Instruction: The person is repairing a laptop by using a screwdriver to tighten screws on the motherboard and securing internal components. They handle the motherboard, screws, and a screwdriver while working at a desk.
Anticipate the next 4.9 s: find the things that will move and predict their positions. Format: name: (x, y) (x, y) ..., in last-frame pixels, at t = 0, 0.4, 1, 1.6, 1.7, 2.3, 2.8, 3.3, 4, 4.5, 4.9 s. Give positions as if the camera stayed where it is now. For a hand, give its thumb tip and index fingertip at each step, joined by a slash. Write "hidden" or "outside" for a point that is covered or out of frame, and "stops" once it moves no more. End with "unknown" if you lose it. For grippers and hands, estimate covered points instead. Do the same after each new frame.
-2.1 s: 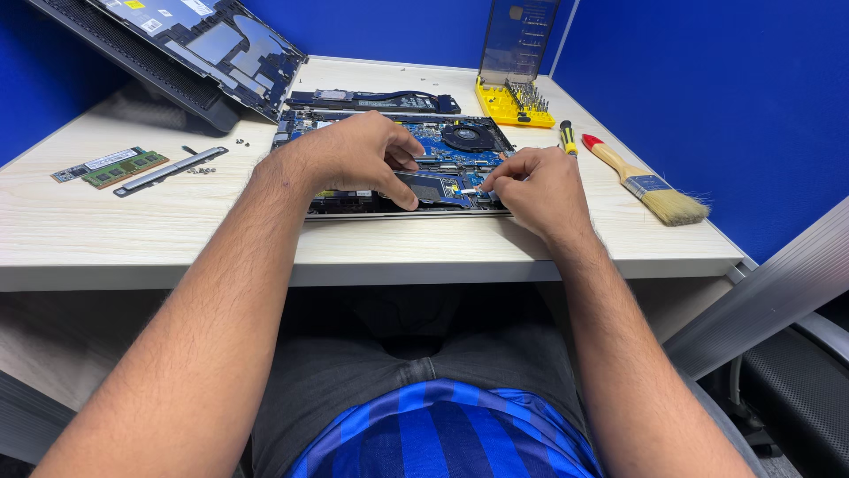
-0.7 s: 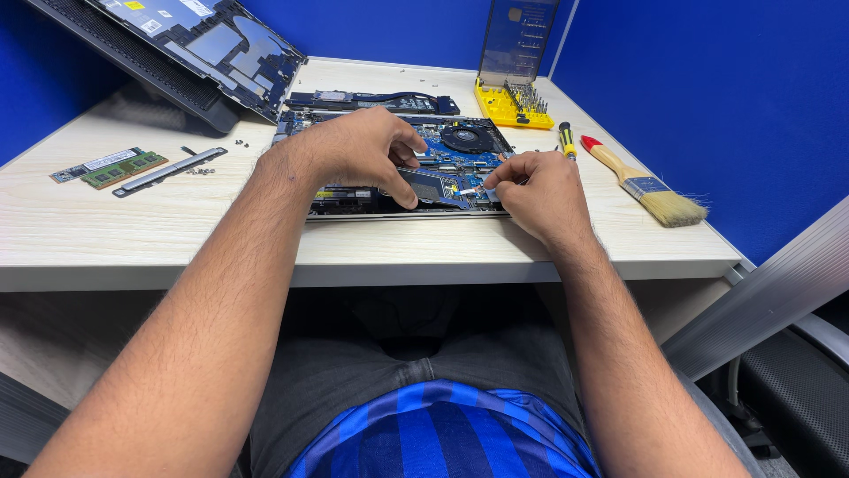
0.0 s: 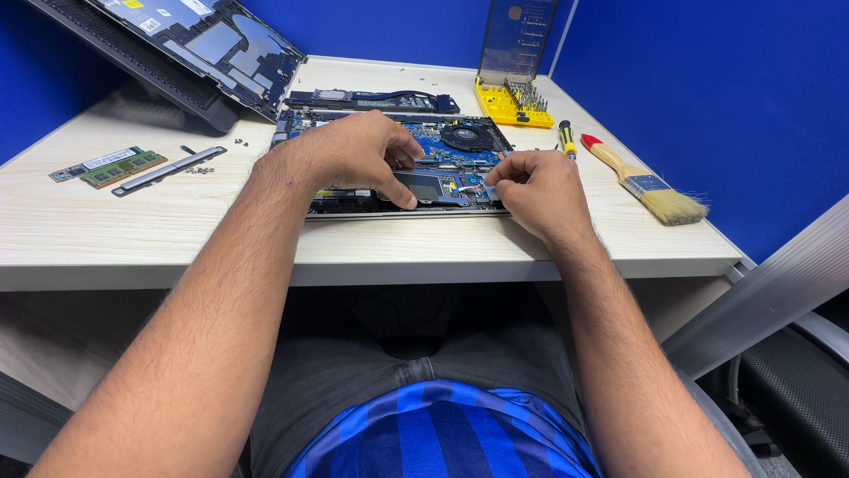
left hand: (407, 212)/(413, 152) (405, 209)/(414, 159) (412, 210)/(415, 147) (412, 210)/(418, 147) (411, 209)/(417, 145) (413, 210)/(415, 146) (410, 211)/(416, 150) (409, 213)/(414, 148) (415, 211)/(418, 156) (418, 206)/(417, 162) (420, 206)/(420, 172)

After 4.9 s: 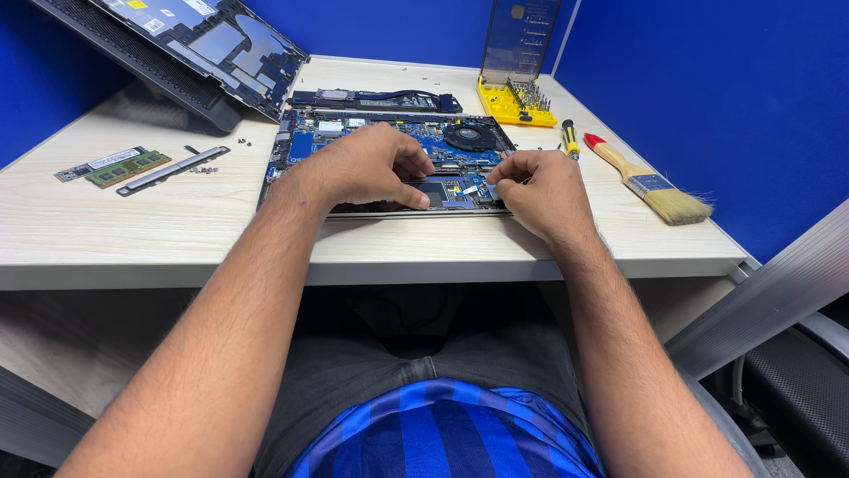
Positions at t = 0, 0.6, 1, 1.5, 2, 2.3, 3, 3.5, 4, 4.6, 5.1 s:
touchpad module with metal frame and ribbon cable: (432, 193) (420, 187) (416, 174) (415, 175) (414, 184) (414, 186) (413, 187) (415, 188) (417, 190) (417, 189) (433, 189)
left hand: (424, 206)/(424, 172) (386, 174)/(390, 167) (382, 158)/(377, 162) (391, 175)/(378, 165) (381, 180)/(376, 172) (380, 179)/(375, 173) (378, 181)/(373, 174) (382, 183)/(377, 175) (385, 185)/(378, 173) (387, 183)/(380, 173) (437, 195)/(423, 179)
right hand: (503, 190)/(493, 183) (486, 182)/(469, 172) (464, 177)/(446, 166) (455, 180)/(443, 173) (459, 179)/(445, 171) (464, 179)/(447, 170) (459, 185)/(447, 177) (495, 172)/(477, 165) (499, 176)/(480, 176) (508, 172)/(494, 164) (505, 186)/(489, 178)

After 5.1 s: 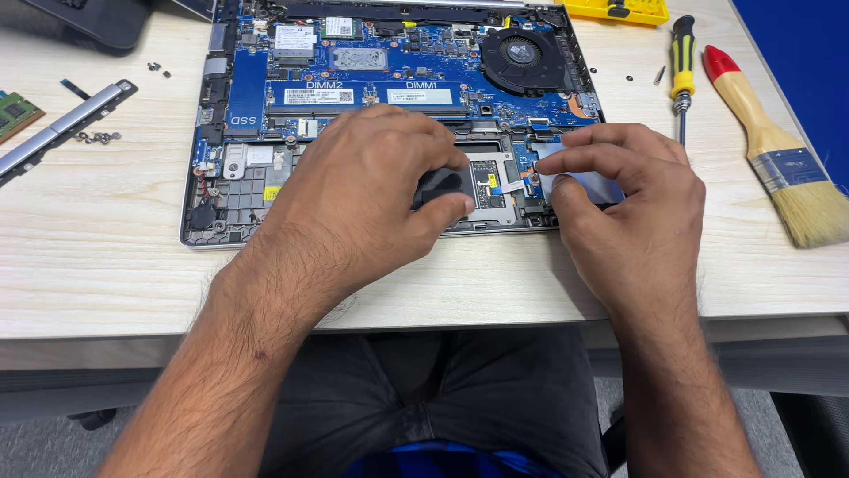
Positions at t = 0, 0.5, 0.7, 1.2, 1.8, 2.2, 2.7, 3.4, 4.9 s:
yellow and black screwdriver: (682, 96) (682, 96) (682, 96) (671, 111) outside outside (315, 3) (443, 48) (655, 80)
tiny screw: hidden hidden hidden hidden hidden hidden hidden (288, 32) (405, 26)
left hand: (465, 209)/(446, 171) (469, 213)/(451, 178) (464, 209)/(444, 179) (464, 210)/(446, 183) (335, 128)/(318, 108) (113, 124)/(103, 114) (108, 126)/(104, 129) (269, 37)/(310, 47) (398, 44)/(418, 41)
right hand: (572, 189)/(549, 169) (628, 152)/(642, 126) (654, 142)/(698, 131) (672, 148)/(688, 150) (550, 27)/(546, 35) (362, 58)/(366, 54) (343, 67)/(348, 55) (422, 25)/(429, 7) (531, 42)/(554, 26)

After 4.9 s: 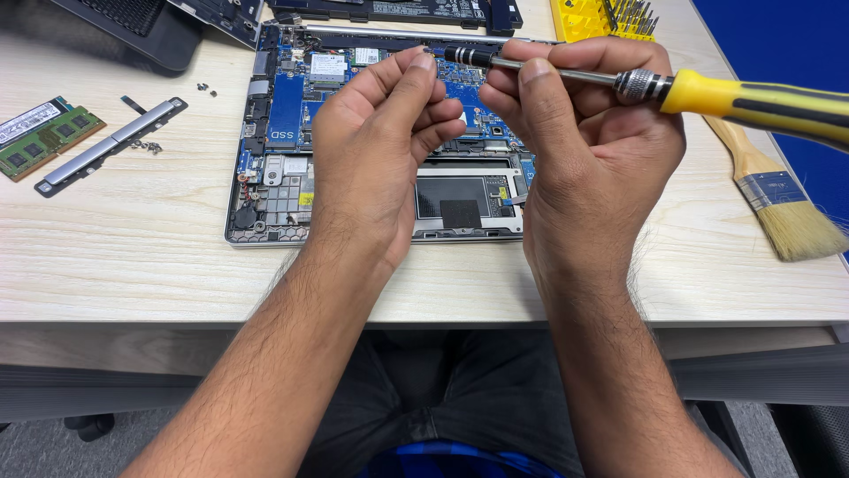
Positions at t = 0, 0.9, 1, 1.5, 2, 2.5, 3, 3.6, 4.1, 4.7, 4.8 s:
yellow and black screwdriver: (654, 89) (668, 65) (668, 61) (663, 50) (678, 45) (622, 17) (634, 16) (631, 22) (620, 24) (567, 24) (571, 18)
tiny screw: (427, 50) (424, 70) (425, 71) (426, 83) (434, 81) (533, 153) (529, 158) (529, 157) (523, 165) hidden hidden
left hand: (421, 65)/(437, 63) (414, 74)/(423, 69) (415, 76)/(424, 72) (414, 85)/(431, 84) (423, 87)/(432, 84) (528, 109)/(527, 98) (481, 138)/(485, 145) (497, 173)/(495, 179) (497, 172)/(492, 174) (592, 47)/(577, 17) (592, 41)/(581, 17)
right hand: (542, 64)/(561, 51) (542, 57)/(555, 47) (543, 55)/(555, 44) (543, 61)/(563, 47) (553, 56)/(576, 40) (560, 75)/(570, 83) (578, 74)/(587, 81) (575, 85)/(577, 93) (563, 84)/(575, 91) (521, 88)/(539, 89) (529, 88)/(539, 90)

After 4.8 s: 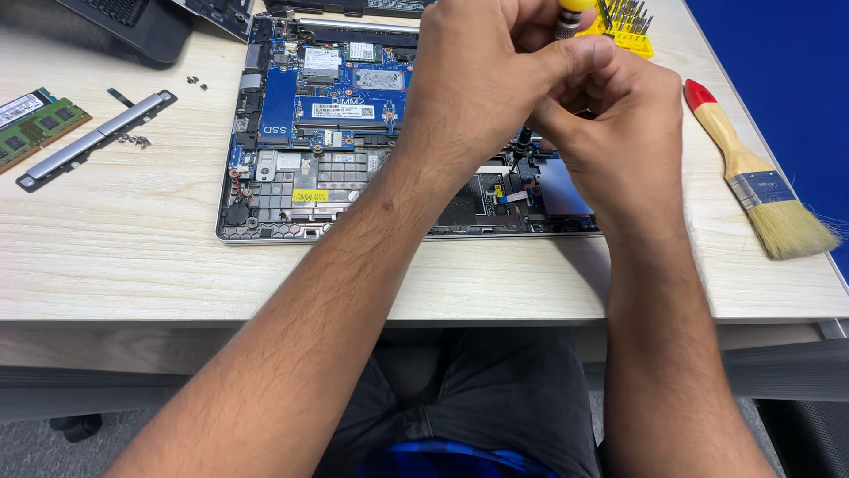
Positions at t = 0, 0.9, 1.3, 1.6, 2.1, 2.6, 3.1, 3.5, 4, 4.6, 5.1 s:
yellow and black screwdriver: (570, 16) (592, 13) (587, 17) (582, 19) outside (434, 53) (396, 59) (419, 65) (523, 44) (635, 53) (637, 57)
tiny screw: hidden hidden hidden hidden hidden hidden hidden hidden (286, 79) (390, 82) (394, 87)
left hand: (591, 40)/(581, 15) (588, 70)/(554, 69) (566, 76)/(554, 73) (561, 81)/(551, 77) (514, 76)/(508, 66) (95, 116)/(95, 99) (98, 129)/(95, 130) (72, 71)/(92, 65) (264, 79)/(278, 66) (380, 83)/(384, 59) (385, 91)/(385, 65)
right hand: (526, 86)/(536, 88) (533, 103)/(554, 100) (533, 115)/(527, 106) (523, 122)/(526, 108) (508, 90)/(514, 81) (326, 65)/(318, 65) (291, 77)/(280, 76) (300, 67)/(281, 63) (412, 38)/(381, 62) (517, 47)/(477, 68) (506, 54)/(475, 71)

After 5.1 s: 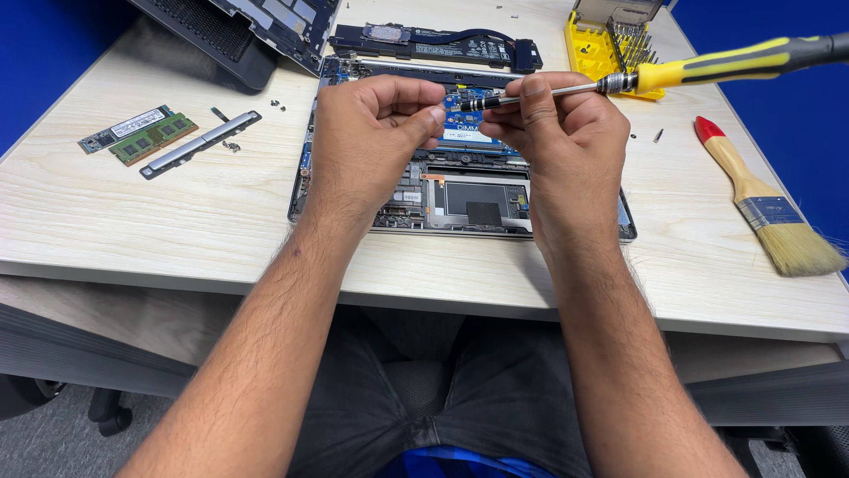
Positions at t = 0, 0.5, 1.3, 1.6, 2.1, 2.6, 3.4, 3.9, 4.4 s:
yellow and black screwdriver: (629, 81) (643, 77) (645, 78) (646, 81) (643, 80) (644, 71) (643, 41) (538, 67) (492, 81)
tiny screw: (444, 108) (452, 105) (455, 107) (456, 106) (457, 106) (458, 118) (526, 173) (447, 219) (430, 219)
left hand: (438, 110)/(439, 92) (444, 106)/(443, 87) (448, 106)/(446, 91) (450, 108)/(448, 92) (450, 109)/(446, 94) (448, 121)/(446, 106) (446, 131)/(442, 124) (444, 136)/(443, 128) (433, 138)/(437, 133)
right hand: (532, 80)/(507, 95) (550, 74)/(524, 88) (552, 76)/(524, 91) (550, 77)/(525, 91) (543, 77)/(520, 87) (551, 76)/(525, 94) (579, 86)/(565, 116) (486, 121)/(478, 146) (447, 131)/(449, 156)

